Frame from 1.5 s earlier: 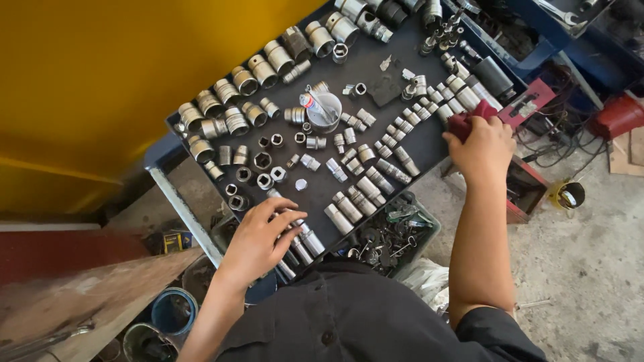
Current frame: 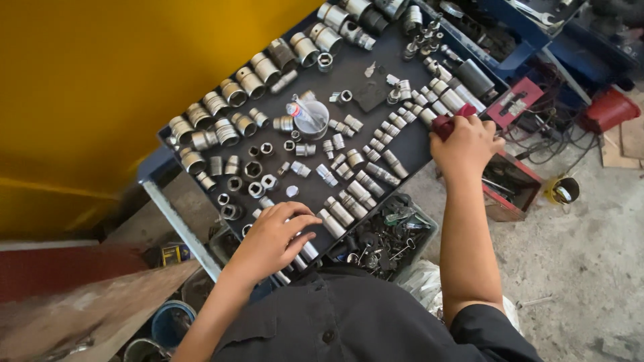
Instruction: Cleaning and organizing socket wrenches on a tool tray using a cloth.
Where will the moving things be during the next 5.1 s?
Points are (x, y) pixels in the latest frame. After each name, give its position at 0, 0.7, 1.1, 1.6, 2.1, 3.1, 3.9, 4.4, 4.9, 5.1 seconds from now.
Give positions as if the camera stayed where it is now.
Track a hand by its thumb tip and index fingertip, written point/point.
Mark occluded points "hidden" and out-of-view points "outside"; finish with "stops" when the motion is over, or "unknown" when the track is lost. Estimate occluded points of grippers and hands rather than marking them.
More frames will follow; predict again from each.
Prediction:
red cloth: (450, 122) (361, 186) (280, 220) (282, 227) (283, 233) (286, 237) (294, 234) stops
short dark socket: (229, 211) (229, 211) (229, 211) (212, 219) (207, 214) hidden hidden hidden hidden hidden
small steel socket: (223, 199) (223, 199) (223, 199) (223, 199) (216, 200) (199, 202) (206, 208) (210, 222) stops
dark deep socket: (234, 183) (234, 183) (234, 183) (234, 183) (234, 183) (234, 183) (234, 183) (234, 183) (212, 183) (214, 185)
left hand: (311, 238)/(318, 223) (254, 234)/(250, 222) (214, 235)/(204, 222) (215, 229)/(204, 214) (212, 221)/(204, 211) (216, 212)/(204, 195) (209, 199)/(207, 195) (219, 204)/(203, 186) (215, 189)/(205, 182) (217, 187)/(210, 181)
right hand: (433, 137)/(453, 128) (375, 175)/(368, 162) (285, 232)/(273, 218) (286, 238)/(276, 229) (286, 240)/(277, 235) (292, 242)/(283, 238) (299, 239)/(290, 235) (303, 236)/(294, 232) (304, 235)/(296, 230) (300, 236)/(291, 232)

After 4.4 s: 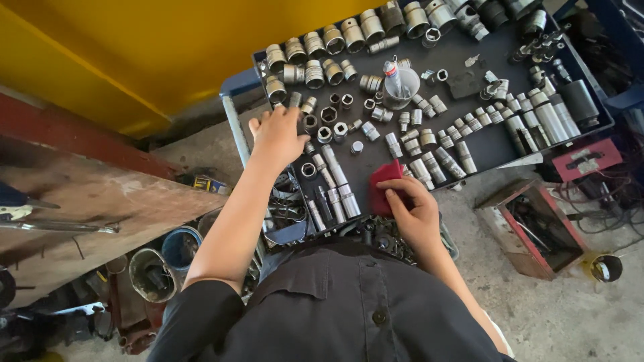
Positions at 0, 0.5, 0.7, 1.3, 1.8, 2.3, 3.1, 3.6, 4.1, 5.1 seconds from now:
red cloth: (385, 187) (386, 187) (383, 186) (354, 167) (356, 168) (364, 172) stops
dark deep socket: (311, 123) (307, 118) (309, 120) (315, 136) (318, 143) stops
small dark socket: (335, 100) (335, 100) (335, 100) (335, 100) (335, 100) (335, 100) (335, 100) (342, 88) (339, 90) (332, 95)
left hand: (306, 140)/(297, 118) (309, 123)/(302, 114) (311, 122)/(306, 115) (313, 127)/(309, 119) (317, 131)/(310, 127) (339, 151)/(333, 119) (324, 105)/(321, 96) (328, 103)/(334, 93) (329, 96)/(341, 79) (326, 111)/(321, 92)
right hand: (389, 192)/(382, 186) (390, 192)/(384, 185) (386, 191)/(380, 184) (342, 185)/(344, 171) (347, 183)/(348, 176) (361, 181)/(359, 174) stops

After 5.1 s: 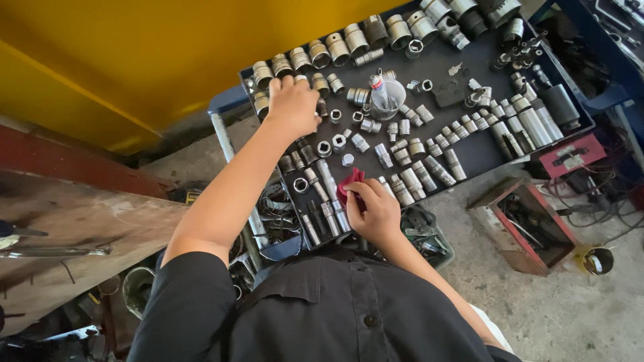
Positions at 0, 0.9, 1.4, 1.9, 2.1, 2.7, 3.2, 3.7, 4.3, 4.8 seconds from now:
small chrome socket: (357, 117) (357, 117) (357, 117) (352, 115) (344, 115) (343, 105) stops
left hand: (316, 122)/(311, 104) (324, 107)/(330, 93) (335, 118)/(336, 103) (349, 117)/(348, 100) (343, 114)/(345, 98) (340, 117)/(342, 95) (342, 160)/(344, 136) (330, 129)/(329, 119) (329, 155)/(327, 138) (321, 133)/(317, 125)

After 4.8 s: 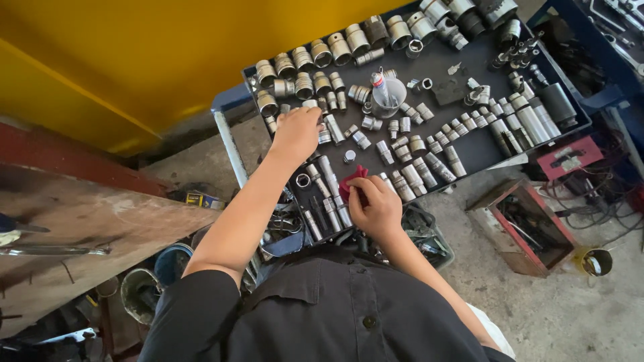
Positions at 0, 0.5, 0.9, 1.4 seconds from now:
left hand: (320, 129)/(316, 121) (317, 131)/(313, 121) (308, 192)/(304, 175) (300, 170)/(300, 168)

